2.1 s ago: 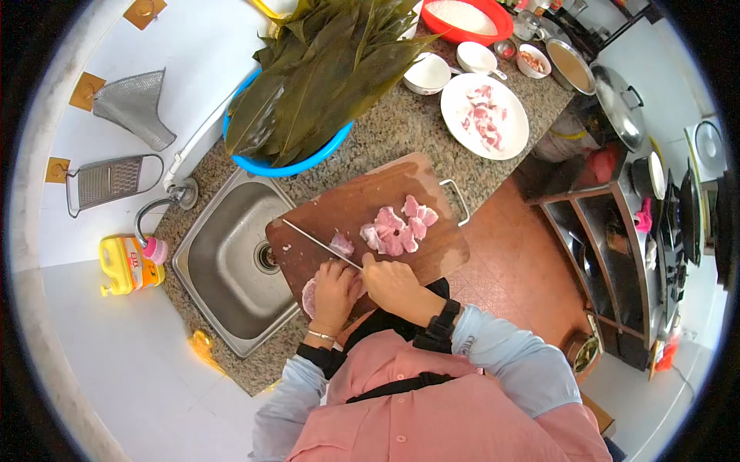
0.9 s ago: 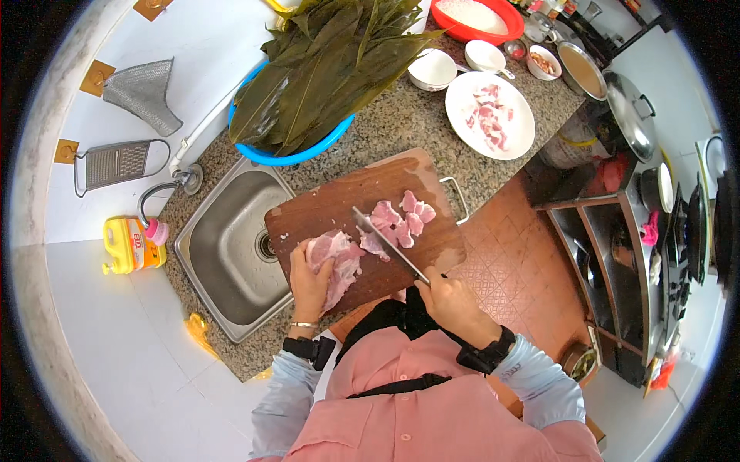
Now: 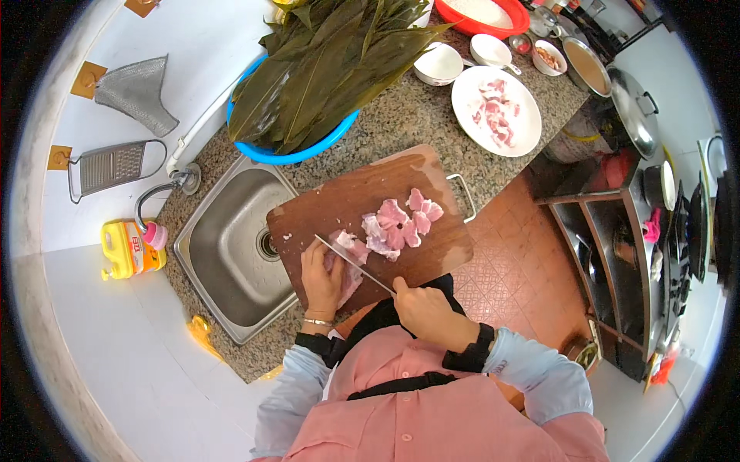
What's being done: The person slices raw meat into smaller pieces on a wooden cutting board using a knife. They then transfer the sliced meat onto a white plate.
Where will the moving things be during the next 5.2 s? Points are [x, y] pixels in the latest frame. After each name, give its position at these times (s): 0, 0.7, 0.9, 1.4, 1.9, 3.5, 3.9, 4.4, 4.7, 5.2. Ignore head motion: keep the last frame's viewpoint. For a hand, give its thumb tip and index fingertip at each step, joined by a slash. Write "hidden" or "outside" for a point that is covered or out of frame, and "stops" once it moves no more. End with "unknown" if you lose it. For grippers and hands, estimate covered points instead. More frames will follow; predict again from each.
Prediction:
steel cleaver: [365, 273] [374, 274] [356, 260] [347, 226] [369, 261] [357, 275] [329, 261] [354, 235] [363, 255] [309, 256]
large chunk of raw pork: [345, 264] [346, 264] [346, 265] [344, 268] [344, 274] [340, 274] [342, 274] [344, 272] [343, 271] [337, 279]
left hand: [338, 256]/[329, 243] [338, 257]/[331, 248] [338, 258]/[332, 249] [337, 256]/[331, 247] [337, 259]/[331, 252] [336, 269]/[324, 257] [337, 272]/[328, 263] [335, 264]/[327, 259] [335, 267]/[328, 260] [344, 275]/[338, 266]
right hand: [403, 299]/[404, 292] [406, 303]/[411, 298] [389, 289]/[395, 285] [370, 251]/[377, 243] [396, 287]/[404, 285] [403, 295]/[404, 291] [373, 277]/[374, 270] [382, 257]/[392, 249] [394, 279]/[404, 272] [350, 267]/[348, 256]

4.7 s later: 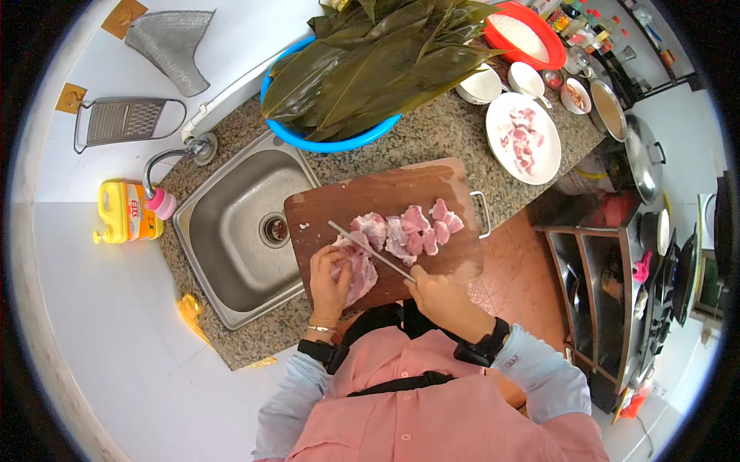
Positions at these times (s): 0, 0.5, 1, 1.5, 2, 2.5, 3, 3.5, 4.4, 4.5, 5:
steel cleaver: [380, 256] [324, 250] [402, 251] [365, 247] [373, 236] [391, 252] [370, 274] [365, 270] [367, 261] [372, 264] [358, 249]
large chunk of raw pork: [355, 269] [348, 277] [351, 272] [355, 277] [338, 306] [347, 266] [347, 268] [349, 269] stops
left hand: [348, 264]/[342, 257] [356, 274]/[351, 264] [343, 268]/[327, 249] [356, 285]/[344, 284] [332, 294]/[324, 282] [339, 262]/[320, 248] [341, 262]/[331, 252] [342, 263]/[330, 249] [348, 261]/[336, 249] [348, 263]/[340, 252] [345, 257]/[337, 245]
right hand: [408, 284]/[418, 279] [365, 266]/[365, 256] [425, 282]/[436, 281] [397, 274]/[406, 270] [397, 268]/[408, 264] [411, 284]/[420, 281] [410, 298]/[412, 295] [405, 298]/[407, 292] [406, 281]/[410, 279] [414, 285]/[417, 283] [394, 272]/[399, 264]

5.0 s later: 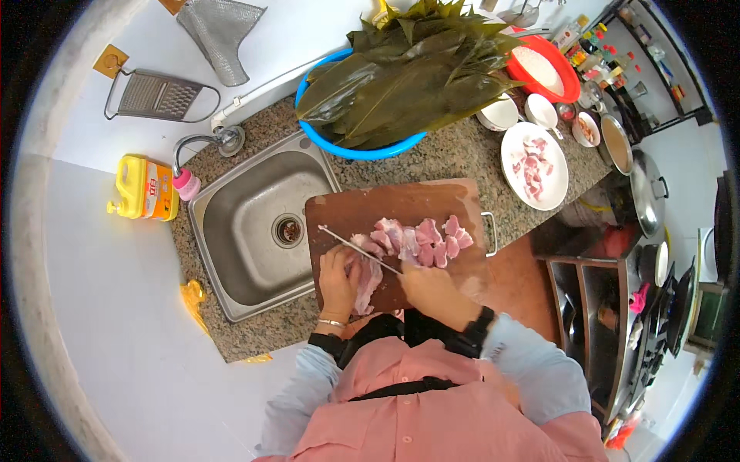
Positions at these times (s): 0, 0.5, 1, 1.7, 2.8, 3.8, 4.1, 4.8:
steel cleaver: [370, 255] [382, 263] [349, 239] [381, 274] [380, 269] [383, 267] [343, 261] [405, 282]
large chunk of raw pork: [363, 275] [361, 275] [368, 284] [362, 274] [347, 279] [360, 275] [363, 287] [320, 289]
left hand: [356, 262]/[351, 249] [354, 263]/[339, 250] [369, 281]/[359, 268] [355, 276]/[346, 263] [362, 278]/[352, 266] [355, 281]/[343, 268] [361, 287]/[350, 278] [316, 289]/[315, 274]
right hand: [403, 280]/[408, 273] [419, 290]/[424, 283] [380, 265]/[386, 255] [426, 290]/[428, 286] [424, 276]/[424, 269] [421, 284]/[428, 279] [383, 273]/[386, 268] [436, 298]/[444, 294]

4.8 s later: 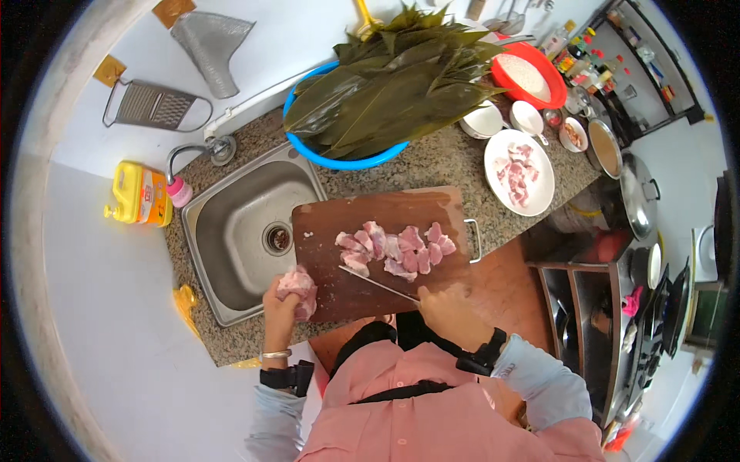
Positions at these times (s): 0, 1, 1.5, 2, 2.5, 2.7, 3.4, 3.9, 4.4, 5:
steel cleaver: [388, 289] [457, 276] [464, 275] [465, 276] [467, 275] [465, 275] [472, 276] [478, 280] [484, 281] [487, 277]
large chunk of raw pork: [297, 292] [345, 282] stops
pile of raw pork slices: [395, 248] [391, 248] [393, 248] [373, 244] [378, 242] [375, 243] [375, 242] [374, 239] [371, 238] [366, 244]
left hand: [301, 295]/[300, 281] [345, 248]/[352, 227] [360, 248]/[364, 229] [364, 269]/[367, 252] [382, 256]/[378, 237] [403, 264]/[398, 241] [372, 247]/[379, 224] [397, 254]/[400, 247] [402, 269]/[396, 262] [405, 241]/[406, 238]
right hand: [419, 304]/[427, 301] [465, 309]/[471, 306] [471, 307]/[477, 305] [472, 308]/[478, 305] [474, 309]/[480, 305] [473, 308]/[478, 305] [478, 308]/[484, 305] [482, 312]/[488, 312] [486, 312]/[491, 314] [490, 309]/[494, 312]

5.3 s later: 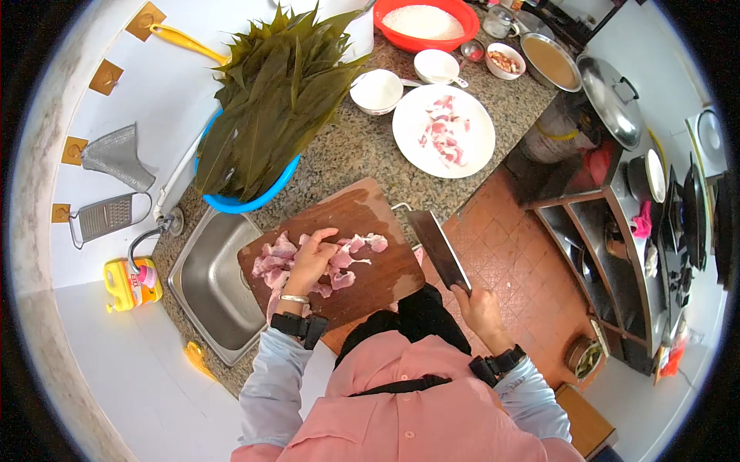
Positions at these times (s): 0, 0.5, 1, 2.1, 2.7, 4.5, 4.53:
steel cleaver: [443, 254] [441, 256] [439, 256] [433, 257] [433, 258] [377, 289] [377, 289]
pile of raw pork slices: [316, 259] [313, 260] [311, 259] [305, 259] [303, 261] [322, 245] [322, 245]
left hand: [334, 245]/[337, 238] [351, 252]/[350, 250] [341, 247]/[344, 221] [319, 243]/[323, 227] [320, 245]/[317, 224] [274, 273]/[269, 257] [269, 275]/[267, 261]
right hand: [454, 289]/[463, 289] [452, 291]/[461, 292] [450, 290]/[459, 288] [447, 291]/[456, 288] [447, 292]/[456, 292] [403, 307]/[416, 303] [402, 308]/[416, 304]

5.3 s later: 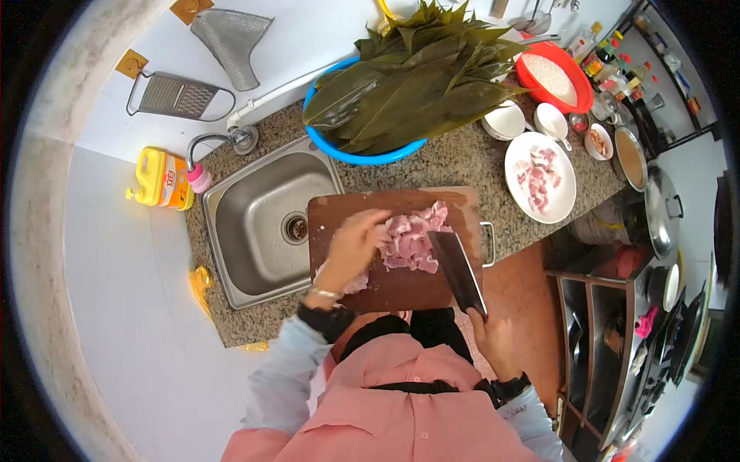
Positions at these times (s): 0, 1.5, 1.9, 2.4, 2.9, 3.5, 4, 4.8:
steel cleaver: [461, 277] [409, 285] [390, 296] [379, 298] [391, 304] [344, 263] [408, 265] [402, 277]
large chunk of raw pork: [346, 278] [359, 271] [360, 273] [360, 272] [359, 272] [354, 277] [346, 281] [362, 276]
left hand: [382, 229]/[384, 217] [360, 276]/[352, 266] [359, 279]/[352, 270] [359, 282]/[353, 272] [365, 288]/[356, 275] [364, 292]/[359, 281] [345, 287]/[324, 267] [351, 280]/[338, 270]
right hand: [470, 312]/[476, 308] [424, 317]/[434, 316] [409, 327]/[418, 325] [398, 329]/[408, 329] [407, 336]/[417, 336] [374, 290]/[379, 286] [425, 296]/[434, 297] [417, 310]/[429, 309]

